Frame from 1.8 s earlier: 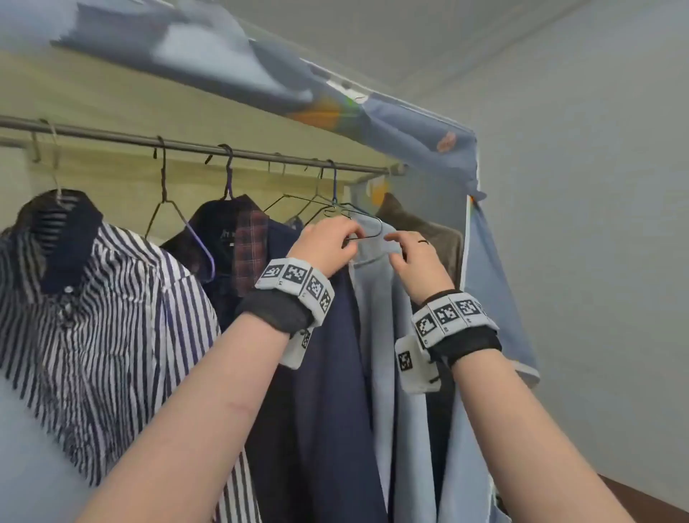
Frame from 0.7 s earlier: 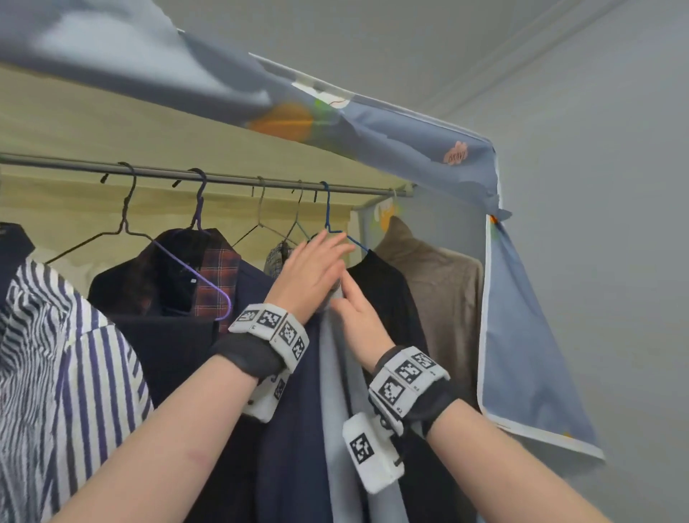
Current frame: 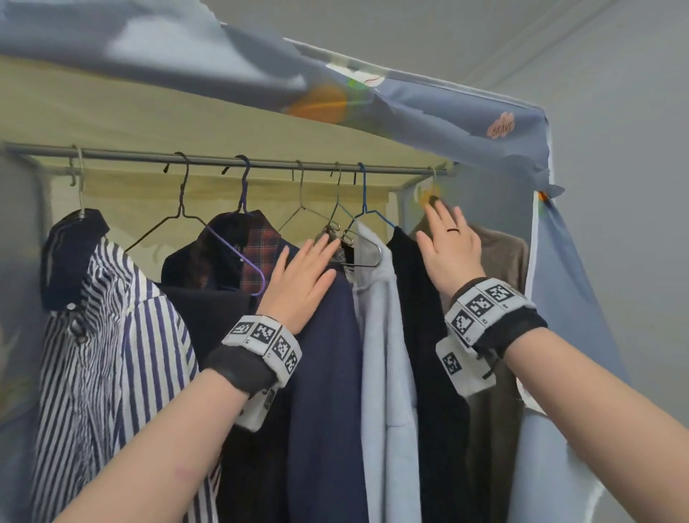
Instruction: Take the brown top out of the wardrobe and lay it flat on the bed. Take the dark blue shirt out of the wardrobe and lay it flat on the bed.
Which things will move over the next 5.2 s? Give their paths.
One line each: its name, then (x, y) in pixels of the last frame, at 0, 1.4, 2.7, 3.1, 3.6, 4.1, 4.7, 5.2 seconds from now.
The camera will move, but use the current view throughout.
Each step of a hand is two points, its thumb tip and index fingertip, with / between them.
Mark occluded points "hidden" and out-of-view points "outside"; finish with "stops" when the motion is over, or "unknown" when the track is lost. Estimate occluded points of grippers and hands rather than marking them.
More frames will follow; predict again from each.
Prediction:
brown top on a white hanger: (495, 377) (450, 294) hidden hidden hidden hidden hidden hidden
dark blue shirt with plaid collar: (301, 377) (308, 344) stops
light gray hoodie: (385, 372) (398, 361) hidden hidden hidden hidden hidden (422, 462)
black top on a blue hanger: (431, 377) (438, 387) hidden hidden hidden hidden hidden (470, 438)
left hand: (329, 268)/(336, 235) (402, 235)/(392, 256) unknown
right hand: (420, 232)/(424, 207) (460, 213)/(465, 226) unknown

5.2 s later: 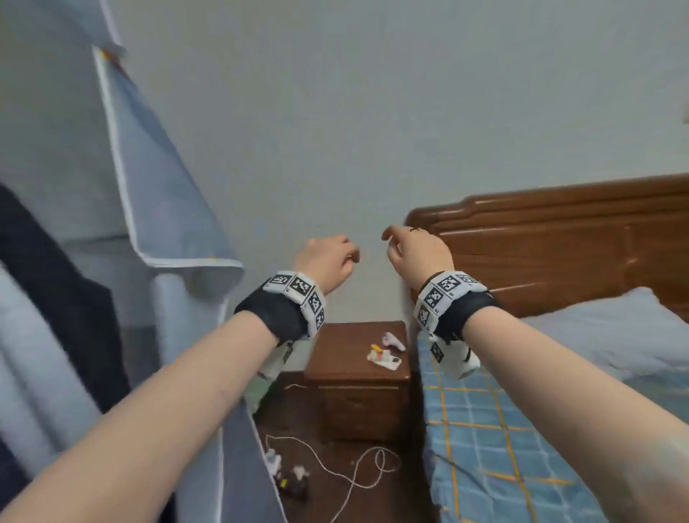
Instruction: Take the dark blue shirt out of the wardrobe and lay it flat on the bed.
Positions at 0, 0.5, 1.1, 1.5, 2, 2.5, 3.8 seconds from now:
light gray hoodie: (38, 377) (38, 377) outside outside outside outside outside
black top on a blue hanger: (65, 297) (65, 297) (19, 270) (37, 258) stops
left hand: (350, 258)/(359, 259) (2, 181)/(18, 152) outside outside outside outside (129, 236)/(107, 225)
right hand: (394, 240)/(387, 234) (63, 179)/(32, 146) outside outside outside outside (364, 326)/(377, 320)

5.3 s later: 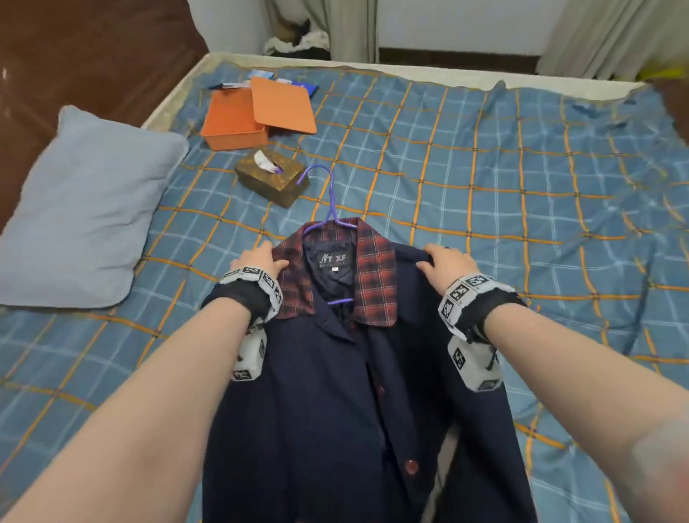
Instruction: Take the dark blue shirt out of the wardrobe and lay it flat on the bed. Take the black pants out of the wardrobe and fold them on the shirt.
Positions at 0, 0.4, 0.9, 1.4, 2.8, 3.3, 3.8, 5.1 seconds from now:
dark blue shirt with plaid collar: (350, 399) (339, 396) (413, 396) stops
left hand: (286, 262)/(271, 256) (296, 273)/(298, 255) (10, 363)/(45, 329) unknown
right hand: (420, 263)/(424, 259) (371, 273)/(365, 252) (84, 286)/(76, 267) unknown

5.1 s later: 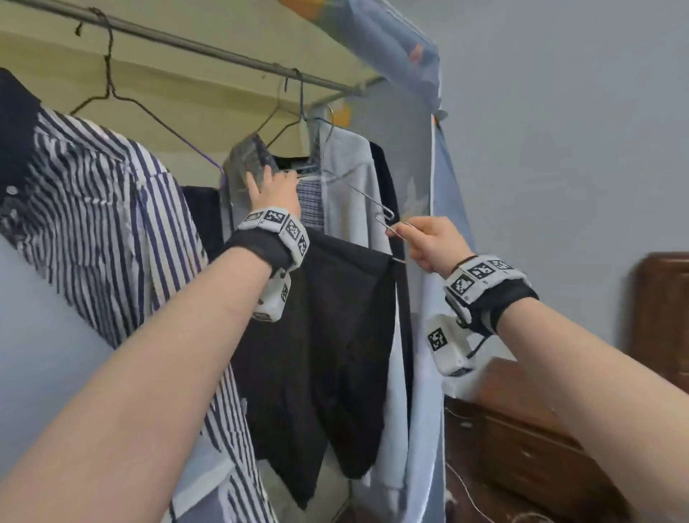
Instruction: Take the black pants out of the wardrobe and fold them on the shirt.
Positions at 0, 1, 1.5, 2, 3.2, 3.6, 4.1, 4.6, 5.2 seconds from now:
black pants on a wire hanger: (323, 345) outside outside outside outside outside outside outside outside
left hand: (284, 195)/(288, 171) outside outside outside outside outside outside outside outside
right hand: (397, 224)/(386, 234) outside unknown

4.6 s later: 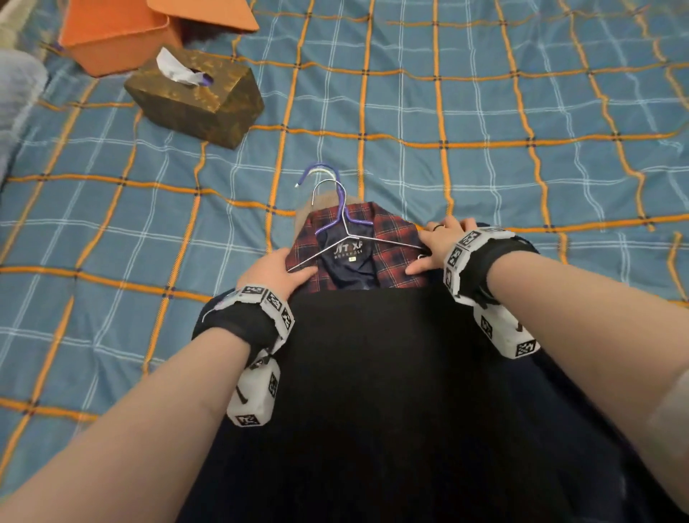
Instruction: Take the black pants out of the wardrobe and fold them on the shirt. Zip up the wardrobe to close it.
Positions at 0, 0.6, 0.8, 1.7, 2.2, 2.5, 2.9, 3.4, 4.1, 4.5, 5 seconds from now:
brown top on a white hanger: (318, 207) outside outside hidden hidden outside outside (637, 218) outside stops
dark blue shirt with plaid collar: (517, 399) outside hidden hidden hidden hidden outside outside outside stops
black pants on a wire hanger: (371, 399) outside outside hidden hidden hidden outside outside outside outside hidden
left hand: (317, 269)/(300, 265) (459, 389)/(380, 385) unknown
right hand: (402, 271)/(420, 242) outside unknown

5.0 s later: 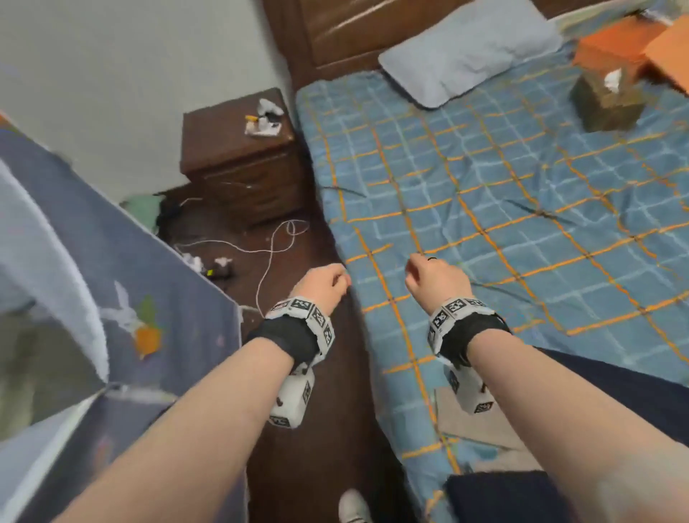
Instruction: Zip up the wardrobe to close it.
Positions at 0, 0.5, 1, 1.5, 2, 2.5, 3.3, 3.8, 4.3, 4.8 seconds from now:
blue fabric wardrobe door with rabbit print: (54, 399) (54, 399) outside outside outside outside hidden hidden hidden hidden
left hand: (346, 280)/(355, 288) (137, 334)/(154, 331) (113, 413)/(92, 434) outside outside unknown
right hand: (415, 269)/(417, 268) (183, 297)/(191, 294) (127, 368)/(130, 370) (74, 402)/(90, 403) (73, 390)/(70, 398) outside outside outside unknown

